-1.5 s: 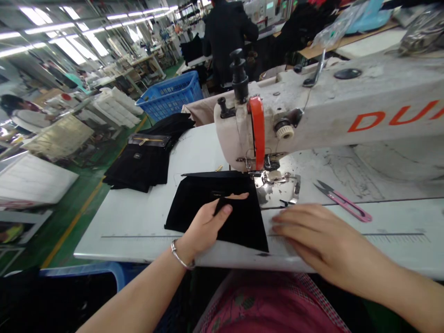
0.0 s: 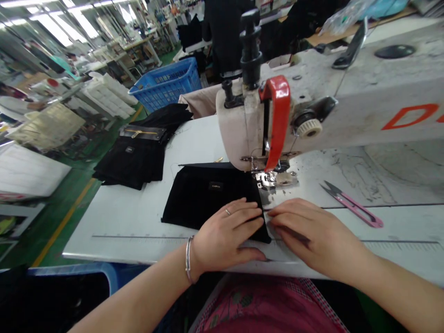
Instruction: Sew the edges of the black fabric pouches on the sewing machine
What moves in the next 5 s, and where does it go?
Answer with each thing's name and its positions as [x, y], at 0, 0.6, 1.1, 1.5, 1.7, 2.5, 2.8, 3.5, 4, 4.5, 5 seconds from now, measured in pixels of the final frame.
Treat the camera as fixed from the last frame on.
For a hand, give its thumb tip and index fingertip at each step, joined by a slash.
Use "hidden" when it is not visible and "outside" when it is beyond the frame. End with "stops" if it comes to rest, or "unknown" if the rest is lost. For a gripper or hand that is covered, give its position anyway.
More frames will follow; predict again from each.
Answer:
black zippered fabric pouch: [215, 200] [217, 200] [217, 199] [216, 197] [215, 191] [211, 160] [210, 157] [208, 159] [244, 256] [232, 246] [229, 239]
left hand: [266, 252]/[266, 221] [256, 237]/[267, 235] [253, 244]/[266, 241] [256, 247]/[265, 244] [254, 237]/[261, 234] [246, 185]/[254, 187] [246, 178]/[252, 181] [245, 178]/[253, 178] [244, 200]/[260, 191] [244, 195]/[257, 187] [228, 298]/[251, 275]
right hand: [282, 229]/[269, 226] [281, 259]/[266, 251] [283, 258]/[268, 252] [283, 257]/[265, 244] [279, 248]/[263, 239] [268, 201]/[261, 188] [268, 199]/[260, 188] [277, 188]/[273, 180] [277, 190]/[272, 185] [268, 204]/[255, 195] [284, 306]/[266, 297]

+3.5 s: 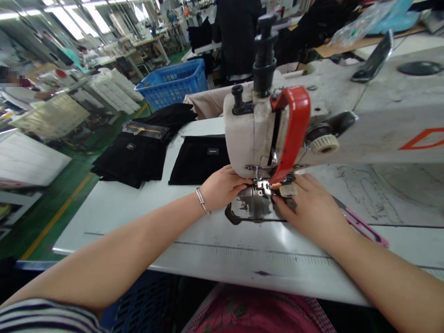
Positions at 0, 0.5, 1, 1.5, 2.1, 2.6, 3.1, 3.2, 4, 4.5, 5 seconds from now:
black zippered fabric pouch: [210, 162] [240, 267] [228, 255] [226, 248] [225, 255] [223, 253] [227, 250] [228, 253] [227, 253] [226, 256] [223, 238]
left hand: [246, 184]/[254, 184] [243, 207]/[260, 199] [243, 202]/[258, 195] [221, 313]/[247, 290] [180, 296]/[186, 257] outside outside outside outside outside [250, 293]/[267, 265]
right hand: [278, 198]/[274, 188] [278, 199]/[273, 194] [268, 213]/[255, 202] [280, 326]/[260, 314] [255, 297]/[253, 295] outside outside outside outside outside outside/[268, 327]

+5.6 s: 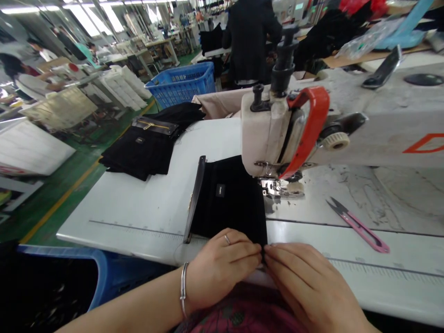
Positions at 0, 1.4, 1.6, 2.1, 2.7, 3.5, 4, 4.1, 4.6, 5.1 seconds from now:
black zippered fabric pouch: [229, 200] [230, 152] [230, 152] [220, 158] [228, 244] [223, 220] [222, 211] [222, 206] [221, 180] [221, 169]
left hand: [258, 267]/[265, 262] [252, 184]/[257, 186] [252, 183]/[257, 187] [245, 188]/[253, 186] [247, 208]/[264, 201] [269, 282]/[275, 247] [267, 260]/[270, 241] [265, 250]/[269, 234] [258, 214]/[264, 205] [251, 201]/[256, 197]
right hand: [279, 275]/[264, 263] [273, 203]/[265, 197] [273, 203]/[266, 196] [285, 199]/[283, 194] [277, 215]/[264, 207] [293, 254]/[299, 275] [280, 228]/[263, 225] [280, 226]/[264, 223] [281, 214]/[263, 201] [283, 200]/[277, 194]

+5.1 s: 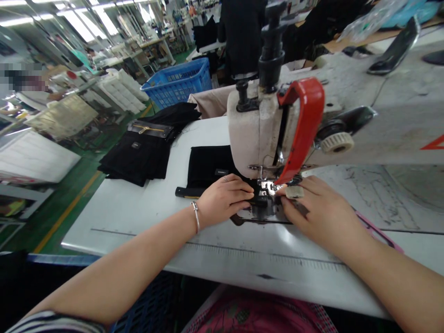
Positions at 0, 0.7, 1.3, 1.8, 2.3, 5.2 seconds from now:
black zippered fabric pouch: [218, 171] [218, 175] [217, 170] [214, 171] [213, 170] [88, 311]
left hand: [251, 203]/[256, 199] [256, 199]/[261, 201] [256, 191]/[260, 192] [253, 190]/[257, 191] [251, 189]/[256, 189] [81, 293]/[72, 291]
right hand: [285, 201]/[277, 194] [275, 208]/[268, 206] [277, 201]/[266, 193] [276, 201]/[266, 198] [277, 199]/[266, 197] unknown

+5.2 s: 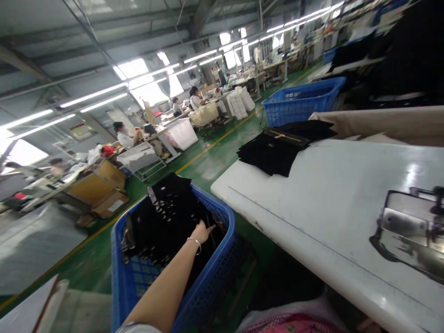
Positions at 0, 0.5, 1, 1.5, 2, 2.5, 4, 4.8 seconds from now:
black zippered fabric pouch: [277, 142] [277, 142] [290, 144] [328, 233] [379, 280] [395, 304] [340, 232] [341, 235]
left hand: [210, 219]/[206, 214] [277, 170]/[274, 165] [315, 166]/[308, 168] [375, 240]/[368, 220] [405, 277]/[392, 263] [406, 284]/[405, 276] [421, 245]/outside [422, 246]/outside

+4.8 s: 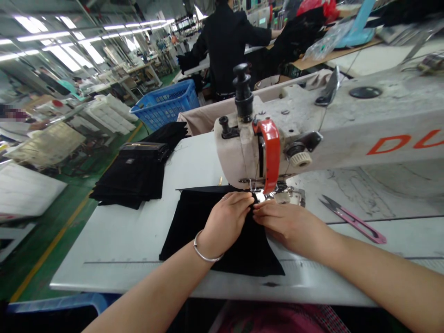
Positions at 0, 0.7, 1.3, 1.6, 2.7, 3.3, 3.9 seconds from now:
left hand: [249, 207]/[258, 199] [256, 219]/[259, 202] [225, 280]/[246, 255] [257, 271]/[267, 256] [247, 260]/[263, 253] [263, 271]/[272, 258] [258, 226]/[263, 210]
right hand: [267, 223]/[252, 222] [264, 227]/[253, 225] [298, 264]/[264, 262] [282, 202]/[283, 196] [284, 281]/[273, 280] [284, 293]/[271, 292] [286, 261]/[263, 246]

